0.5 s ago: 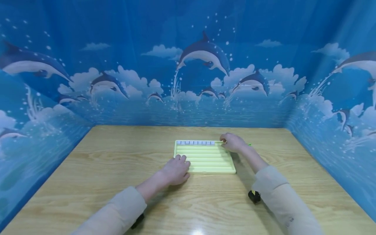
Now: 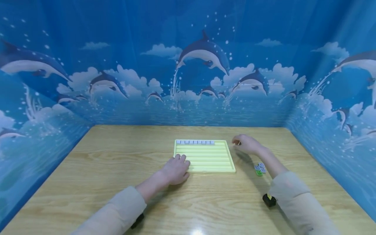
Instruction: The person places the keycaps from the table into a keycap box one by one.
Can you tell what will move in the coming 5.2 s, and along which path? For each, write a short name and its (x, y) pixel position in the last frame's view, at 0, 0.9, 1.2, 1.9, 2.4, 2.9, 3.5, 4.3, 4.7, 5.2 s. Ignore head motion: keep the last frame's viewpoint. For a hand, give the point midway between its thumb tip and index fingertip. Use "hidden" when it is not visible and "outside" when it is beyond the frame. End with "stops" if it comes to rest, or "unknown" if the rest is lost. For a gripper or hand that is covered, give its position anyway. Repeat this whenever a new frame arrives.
light purple keycap: (261, 165) (261, 165) (261, 165) (261, 166) (253, 156) (245, 146) (235, 145) (229, 141) (226, 140) (222, 139)
right hand: (233, 145) (260, 160) (260, 164) (259, 164) (256, 154) (244, 147) (234, 145) (227, 141) (223, 139) (221, 140)

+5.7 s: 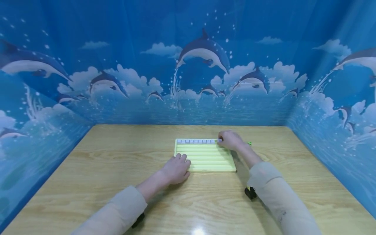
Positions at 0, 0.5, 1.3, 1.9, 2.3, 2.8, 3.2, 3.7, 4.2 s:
light purple keycap: (258, 167) (258, 167) (258, 167) (258, 167) (258, 167) (258, 167) (258, 167) (258, 167) (250, 158)
right hand: (218, 142) (217, 142) (216, 142) (217, 140) (225, 141) (239, 149) (251, 161) (254, 167) (249, 161)

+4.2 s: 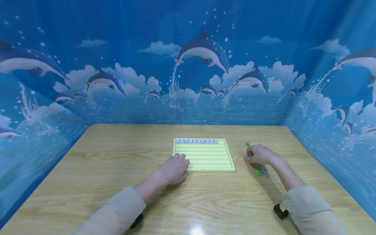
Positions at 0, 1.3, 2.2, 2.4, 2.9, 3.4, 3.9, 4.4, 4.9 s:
light purple keycap: (249, 158) (236, 145) (229, 142) (227, 141) (225, 138) (221, 140) stops
right hand: (248, 160) (235, 146) (227, 141) (225, 141) (223, 139) (219, 141) (219, 142) (220, 140) (235, 145)

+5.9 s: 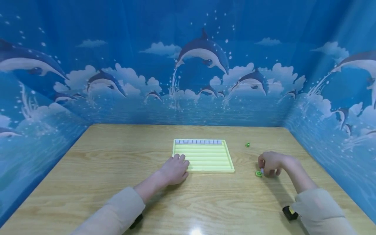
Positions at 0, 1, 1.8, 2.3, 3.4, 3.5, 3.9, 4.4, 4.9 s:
light purple keycap: (263, 171) (242, 151) (215, 142) (203, 144) (192, 144) (192, 144) (188, 144) (183, 144) (179, 144)
right hand: (264, 173) (239, 152) (213, 145) (202, 146) (190, 145) (189, 145) (187, 145) (181, 147) (178, 145)

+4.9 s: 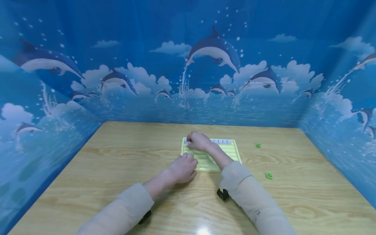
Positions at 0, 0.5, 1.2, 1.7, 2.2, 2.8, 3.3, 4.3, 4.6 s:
right hand: (187, 144) (187, 145) (186, 145) (186, 144) (186, 144) (188, 144) (203, 141) (230, 141) (237, 139)

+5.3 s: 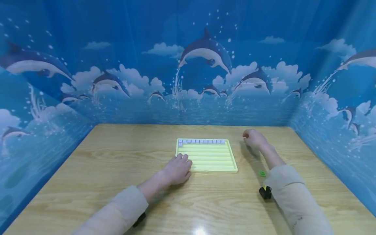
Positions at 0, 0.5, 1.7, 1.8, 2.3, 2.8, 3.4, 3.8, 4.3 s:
green keycap: hidden hidden hidden hidden (243, 143) (240, 141) (235, 140) (233, 141) (227, 142)
right hand: (243, 137) (248, 145) (244, 145) (244, 145) (241, 144) (236, 142) (233, 140) (231, 141) (226, 142)

